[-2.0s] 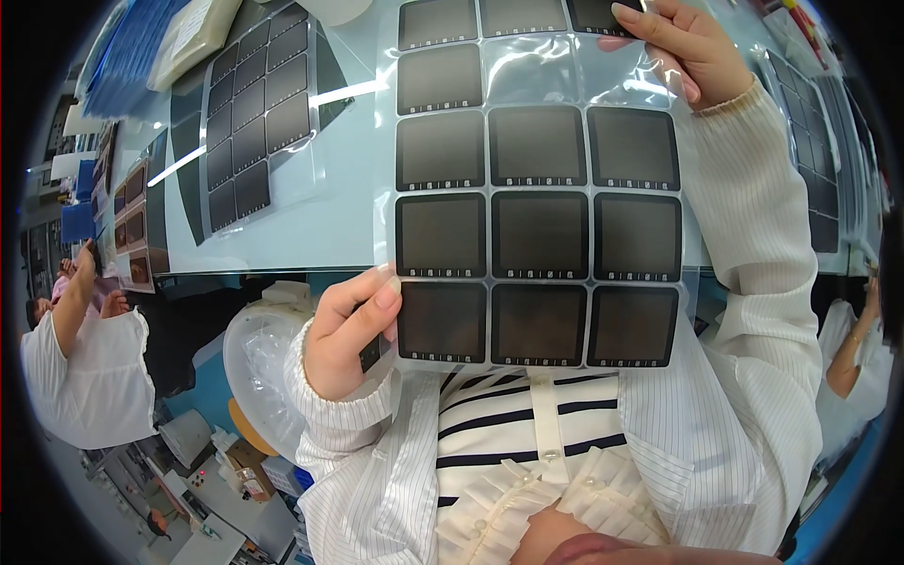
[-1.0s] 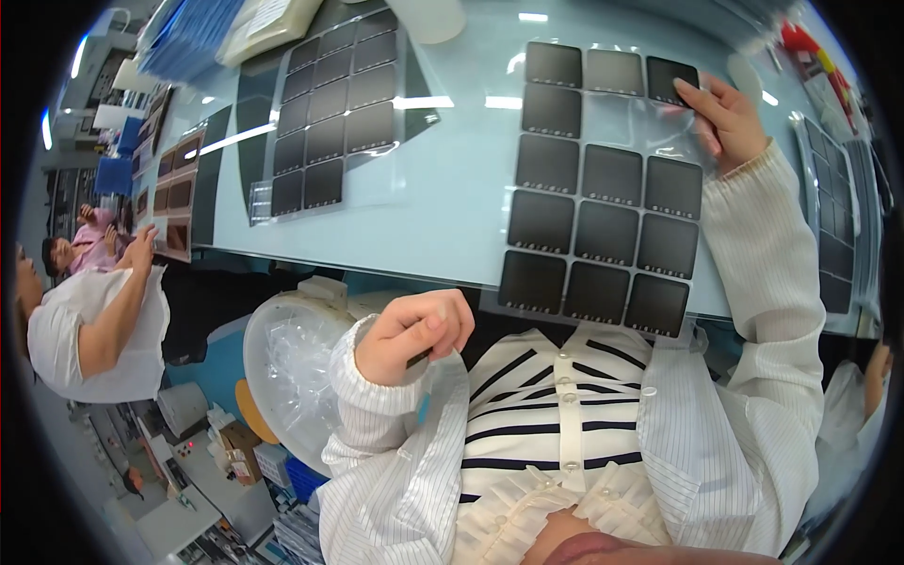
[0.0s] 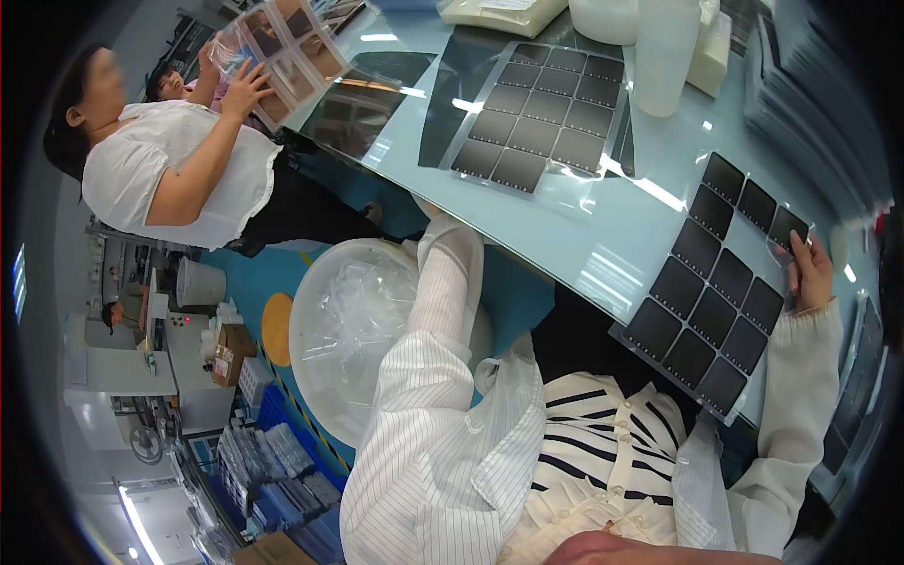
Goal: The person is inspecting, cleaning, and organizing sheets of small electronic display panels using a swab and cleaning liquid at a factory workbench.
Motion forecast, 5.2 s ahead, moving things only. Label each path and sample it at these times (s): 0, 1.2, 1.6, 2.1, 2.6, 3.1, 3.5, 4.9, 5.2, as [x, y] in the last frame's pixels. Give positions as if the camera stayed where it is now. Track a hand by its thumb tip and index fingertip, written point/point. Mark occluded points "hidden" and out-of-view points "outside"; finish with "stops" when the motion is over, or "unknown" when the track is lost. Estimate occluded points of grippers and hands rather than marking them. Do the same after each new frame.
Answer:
clear sheet of dark panels with gaps: [727, 278] [712, 276] [705, 272] [707, 274] [804, 346] [822, 472] [743, 388] [671, 456] [708, 495]
clear sheet of dark panels: [544, 113] [544, 113] [550, 123] [545, 155] [642, 239] [721, 266] [758, 283] stops
small dark display panel: [788, 230] [779, 227] [776, 223] [776, 225] hidden hidden [834, 338] [739, 491] [726, 497]
small dark display panel: [518, 75] [518, 75] [523, 83] [512, 112] [619, 173] [703, 197] hidden [744, 217] [744, 217]
left hand: [410, 192]/[436, 175] [576, 215]/[594, 201] [565, 204]/[583, 197] [559, 237]/[582, 230] [645, 378]/[679, 377] [726, 399]/[745, 397] [716, 333]/[765, 301] [636, 369]/[629, 347] [730, 439]/[709, 477]

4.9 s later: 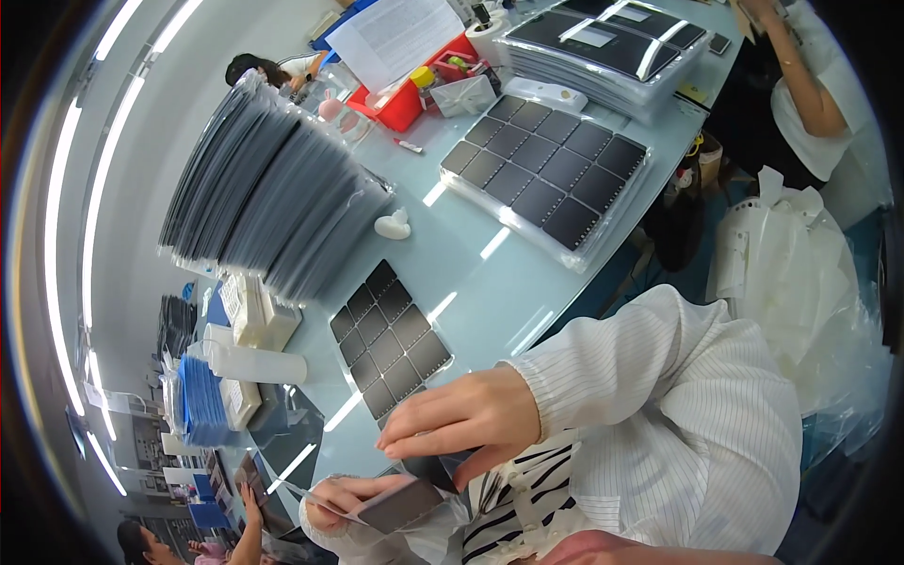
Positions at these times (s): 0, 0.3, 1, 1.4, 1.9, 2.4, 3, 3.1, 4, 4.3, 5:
clear sheet of dark panels with gaps: [417, 494] [414, 498] [379, 508] [319, 480] [315, 434] [298, 435] stops
small dark display panel: [431, 469] [448, 474] [409, 490] [389, 399] [397, 376] [438, 387] [441, 382] [441, 382] [442, 410] stops
white cotton wad: [393, 225] [393, 225] [393, 225] [393, 225] [393, 225] [393, 225] [393, 225] [393, 225] [410, 204] [416, 217] [399, 256]
left hand: [374, 485]/[358, 485] [295, 503]/[334, 512] [323, 527]/[332, 498] [258, 480]/[259, 460] [257, 429]/[250, 431] [370, 424]/[359, 397] [380, 418]/[365, 387] [380, 418]/[365, 387] [381, 415]/[361, 384] [377, 419]/[362, 388] [372, 440]/[359, 408]
right hand: [465, 477]/[394, 447] [474, 484]/[409, 467] [464, 484]/[408, 464] [437, 408]/[387, 377] [446, 383]/[399, 349] [478, 401]/[457, 372] [480, 397]/[462, 370] [480, 397]/[463, 370] [400, 206]/[403, 179] [399, 218]/[403, 199] [402, 268]/[405, 236]

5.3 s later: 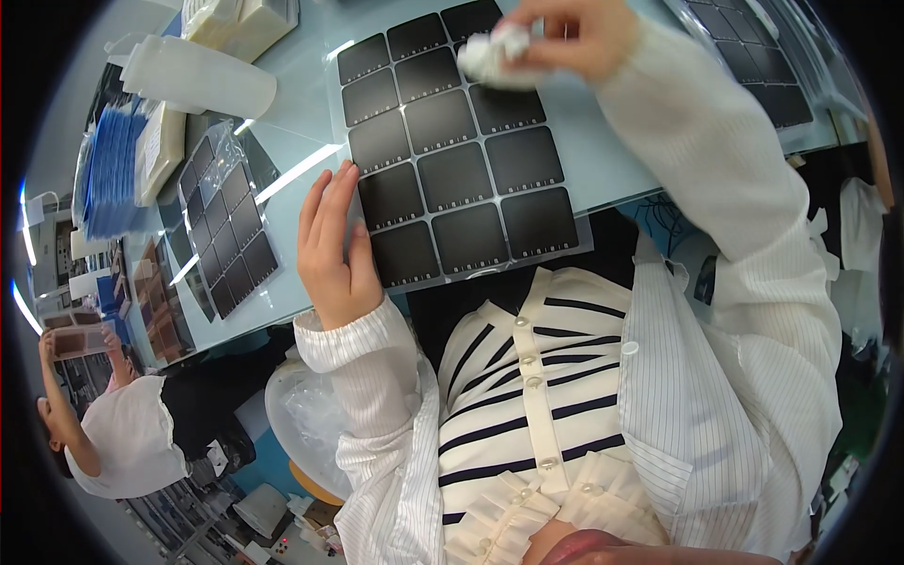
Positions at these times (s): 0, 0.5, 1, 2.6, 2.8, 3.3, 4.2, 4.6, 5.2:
white cotton wad: [494, 59] [532, 150] [524, 227] [436, 57] [385, 49] [358, 141] [360, 110] [399, 102] [355, 119]
left hand: [355, 230]/[355, 169] [354, 219]/[355, 164] [353, 221]/[354, 168] [373, 248]/[379, 197] [375, 246]/[382, 192] [374, 246]/[378, 192] [374, 247]/[383, 192] [373, 240]/[380, 189] [378, 240]/[380, 188]
right hand: [515, 66]/[508, 39] [566, 168]/[553, 144] [554, 224]/[536, 205] [460, 57]/[441, 34] [400, 74]/[383, 53] [377, 112]/[364, 96] [391, 87]/[363, 85] [420, 78]/[397, 81] [377, 103]/[361, 101]

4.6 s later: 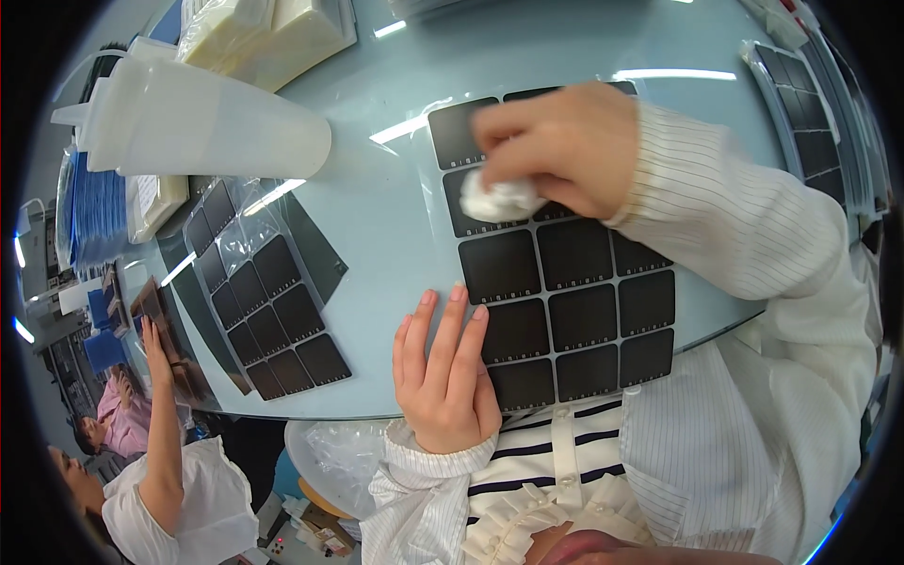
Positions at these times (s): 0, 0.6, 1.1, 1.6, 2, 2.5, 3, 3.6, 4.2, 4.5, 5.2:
clear sheet of dark panels: [572, 253] [572, 253] [572, 253] [572, 253] [572, 253] [550, 262] [545, 267] [544, 255] stops
white cotton wad: [497, 196] [436, 205] [432, 183] [667, 68] [674, 65] [674, 65] [674, 65] [607, 67] [571, 95] stops
translucent squeeze bottle: [206, 126] [206, 126] [206, 126] [206, 126] [206, 126] [206, 126] [206, 126] [206, 126] [349, 120] [361, 147] [319, 166]
left hand: [465, 359]/[476, 308] [470, 358]/[478, 308] [399, 389]/[402, 303] [382, 266]/[391, 217] [441, 248]/[426, 209] [423, 281]/[424, 292] [422, 287]/[395, 317] [255, 158]/[175, 146] [343, 172]/[285, 94] [341, 191]/[332, 103] [319, 177]/[319, 106]
right hand: [531, 176]/[506, 178] [469, 193]/[450, 189] [462, 183]/[448, 164] [668, 72]/[674, 39] [624, 137]/[624, 77] [601, 181]/[596, 139] [648, 83]/[652, 33] [618, 78]/[607, 44] [604, 65]/[566, 75] [598, 70]/[566, 83] [598, 67]/[565, 83]

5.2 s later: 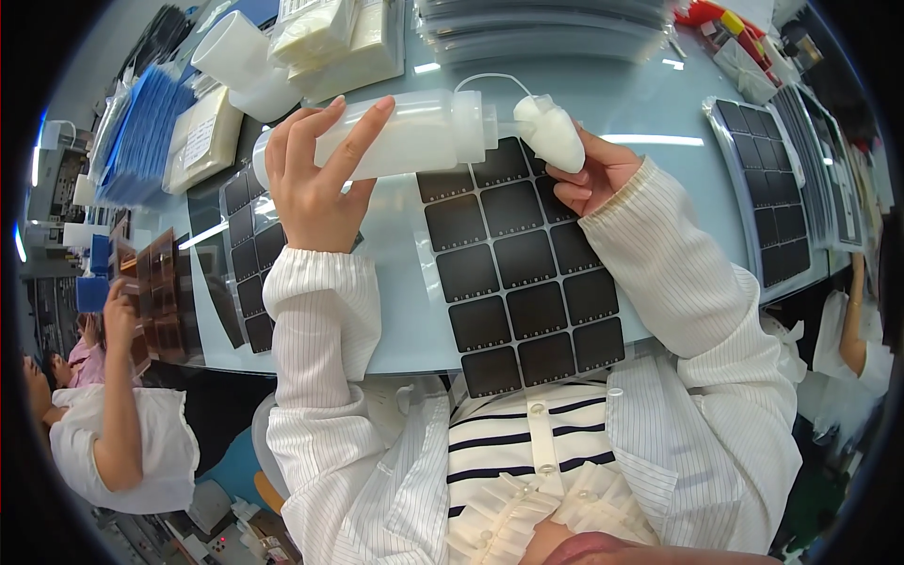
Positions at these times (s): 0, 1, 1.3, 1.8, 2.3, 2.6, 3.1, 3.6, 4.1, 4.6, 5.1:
white cotton wad: [551, 136] [505, 171] [439, 209] [470, 152] [448, 148] [441, 136] [468, 150] [473, 225] [561, 174] [511, 211] [436, 294]
translucent squeeze bottle: [388, 136] [301, 88] [309, 83] stops
left hand: [364, 162]/[391, 104] [357, 122]/[300, 102] [357, 133]/[318, 119] [357, 137]/[355, 144] [364, 144]/[361, 146] [367, 148]/[364, 140] [411, 178]/[413, 113] [415, 186]/[418, 119] [415, 187]/[423, 124] [411, 182]/[418, 125] [408, 176]/[418, 125]
right hand: [572, 114]/[549, 125] [515, 171]/[502, 149] [460, 205]/[447, 190] [480, 179]/[467, 157] [462, 170]/[446, 154] [451, 153]/[439, 133] [490, 160]/[478, 140] [511, 222]/[501, 202] [572, 199]/[570, 177] [545, 213]/[544, 203] [470, 245]/[458, 228]

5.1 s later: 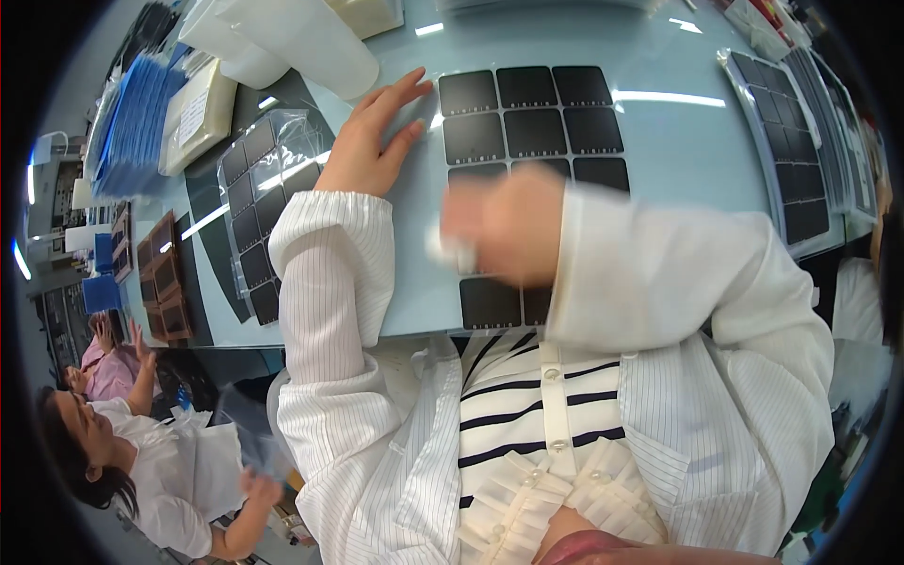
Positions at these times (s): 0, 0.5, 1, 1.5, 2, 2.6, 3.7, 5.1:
clear sheet of dark panels: [537, 177] [537, 177] [537, 177] [537, 177] [537, 177] [552, 208] [573, 233] [534, 230]
small dark display panel: [473, 138] [473, 138] [473, 138] [473, 138] [473, 138] [491, 133] [570, 174] hidden
white cotton wad: [451, 246] [543, 94] [618, 105] [679, 67] [675, 55] stops
left hand: [415, 122]/[423, 69] [414, 119]/[424, 69] [429, 107]/[429, 73] [430, 139]/[414, 94] [428, 151]/[418, 108] [475, 128]/[472, 150] [471, 188]/[469, 196] [318, 331]/[316, 327]
right hand: [484, 193]/[471, 174] [535, 132]/[539, 112] [606, 130]/[607, 115] [677, 70]/[684, 58] [674, 55]/[682, 39] [491, 163]/[512, 121] [598, 168]/[610, 190] [678, 170]/[653, 136]

